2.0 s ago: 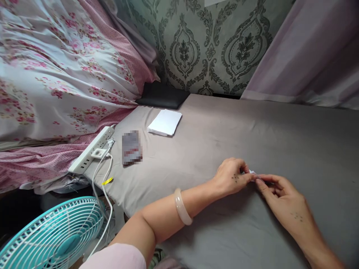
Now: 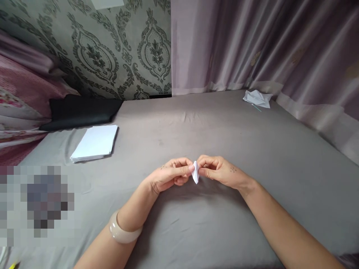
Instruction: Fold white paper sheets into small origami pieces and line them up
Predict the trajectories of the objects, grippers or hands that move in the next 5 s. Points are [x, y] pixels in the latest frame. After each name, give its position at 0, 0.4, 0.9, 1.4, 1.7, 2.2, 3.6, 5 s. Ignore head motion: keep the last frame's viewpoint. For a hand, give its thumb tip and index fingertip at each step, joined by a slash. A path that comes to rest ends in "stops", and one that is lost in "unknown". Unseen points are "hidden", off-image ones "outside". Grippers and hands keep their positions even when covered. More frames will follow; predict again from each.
small white origami piece: [195, 172] [196, 170] [194, 158] [192, 164] [191, 162] [193, 159] [190, 165] [190, 164]
left hand: [195, 167]/[193, 173] [198, 169]/[195, 173] [196, 161]/[191, 155] [195, 157]/[195, 161] [194, 156]/[193, 161] [192, 163]/[198, 157] [190, 168]/[193, 165] [183, 165]/[189, 166]
right hand: [198, 171]/[196, 174] [199, 169]/[198, 173] [197, 161]/[200, 160] [194, 160]/[192, 165] [192, 160]/[192, 159] [197, 155]/[196, 156] [196, 165]/[194, 164] [199, 165]/[189, 164]

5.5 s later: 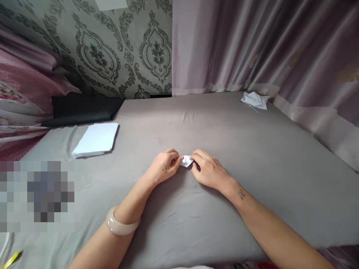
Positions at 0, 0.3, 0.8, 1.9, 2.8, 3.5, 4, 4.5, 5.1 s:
small white origami piece: [187, 161] [186, 163] [186, 163] [185, 160] [185, 159] [184, 152] [186, 160] [186, 160] [184, 167]
left hand: [181, 159]/[180, 166] [180, 161]/[185, 163] [179, 161]/[185, 162] [177, 162]/[185, 161] [178, 166]/[183, 166] [184, 150]/[184, 150] [185, 156]/[185, 161] [185, 157]/[186, 157] [185, 156]/[187, 157]
right hand: [196, 164]/[190, 163] [194, 166]/[186, 163] [191, 166]/[185, 164] [186, 160]/[187, 164] [190, 159]/[187, 163] [191, 151]/[189, 148] [187, 156]/[188, 162] [187, 157]/[187, 163] [185, 162]/[187, 169]

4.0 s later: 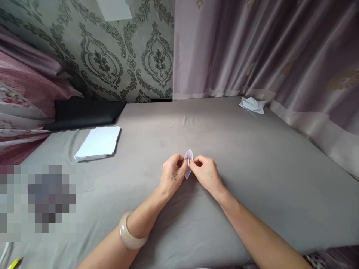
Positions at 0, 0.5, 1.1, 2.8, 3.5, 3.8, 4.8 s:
small white origami piece: [188, 163] [188, 163] [186, 170] [188, 158] [188, 160] [188, 165] [179, 159]
left hand: [187, 159]/[187, 164] [187, 160]/[187, 160] [187, 159]/[188, 160] [187, 162]/[188, 166] [185, 162]/[187, 163] [187, 159]/[189, 161] [174, 158]/[178, 153]
right hand: [189, 159]/[189, 165] [189, 161]/[189, 166] [187, 166]/[189, 172] [188, 162]/[186, 161] [189, 160]/[186, 160] [189, 160]/[185, 161] [183, 170]/[180, 172]

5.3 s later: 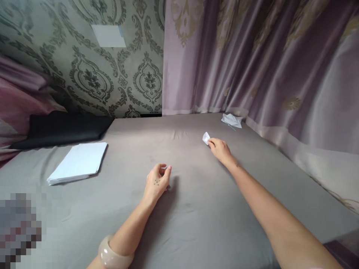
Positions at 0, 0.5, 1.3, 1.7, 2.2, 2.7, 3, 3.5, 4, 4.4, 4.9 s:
small white origami piece: [206, 138] [217, 135] stops
white paper sheet: hidden hidden hidden hidden [83, 159] [80, 158] [116, 149] [180, 170] [178, 174] stops
left hand: [170, 167]/[167, 166] [169, 168]/[168, 168] [84, 163]/[85, 160] [93, 165]/[85, 161] [86, 166]/[81, 163] [83, 160]/[78, 161] [113, 159]/[112, 163] [179, 183]/[177, 172] [170, 188]/[177, 181] [174, 188]/[172, 194] [168, 178]/[166, 188]
right hand: [209, 144]/[205, 143] [224, 139]/[221, 136] [183, 178]/[178, 177] [183, 178]/[179, 177] [183, 178]/[178, 177] [184, 178]/[178, 177] [184, 178]/[178, 176] [191, 181]/[178, 177] [193, 186]/[179, 178] [191, 186]/[185, 190] [186, 174]/[192, 183]

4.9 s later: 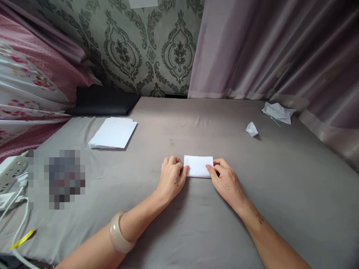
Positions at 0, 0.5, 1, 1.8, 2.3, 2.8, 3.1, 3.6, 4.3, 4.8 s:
left hand: [187, 166]/[184, 175] [188, 165]/[183, 174] [187, 164]/[183, 170] [198, 176]/[196, 175] [191, 170]/[197, 170] [191, 177]/[199, 174] [191, 179]/[198, 177] [191, 177]/[197, 175] [193, 166]/[191, 171] [191, 165]/[190, 173]
right hand: [207, 167]/[213, 177] [208, 166]/[215, 177] [207, 165]/[215, 175] [212, 173]/[206, 174] [213, 176]/[201, 166] [214, 182]/[201, 170] [213, 184]/[202, 179] [213, 184]/[202, 179] [206, 165]/[212, 174] [205, 165]/[212, 175]

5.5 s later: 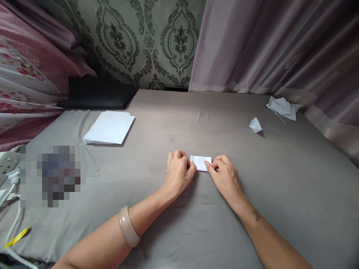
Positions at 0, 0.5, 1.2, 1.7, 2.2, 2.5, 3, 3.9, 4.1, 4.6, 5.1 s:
white paper sheet: [201, 164] [201, 163] [202, 165] [201, 164] [204, 163] [205, 162] [204, 166] [189, 159] [189, 159] [187, 157] [188, 156]
left hand: [191, 162]/[190, 170] [191, 163]/[189, 165] [191, 178]/[198, 168] [183, 178]/[192, 170] [196, 169]/[192, 167] [196, 170]/[194, 171] [192, 170]/[192, 172] [180, 156]/[180, 150] [177, 158]/[181, 149] [185, 168]/[186, 171] [184, 165]/[184, 167]
right hand: [206, 161]/[213, 172] [206, 162]/[213, 172] [197, 184]/[194, 168] [199, 182]/[203, 170] [208, 173]/[214, 177] [210, 169]/[214, 165] [208, 169]/[209, 165] [202, 170]/[192, 166] [203, 171]/[192, 166] [200, 166]/[195, 166] [199, 162]/[199, 165]

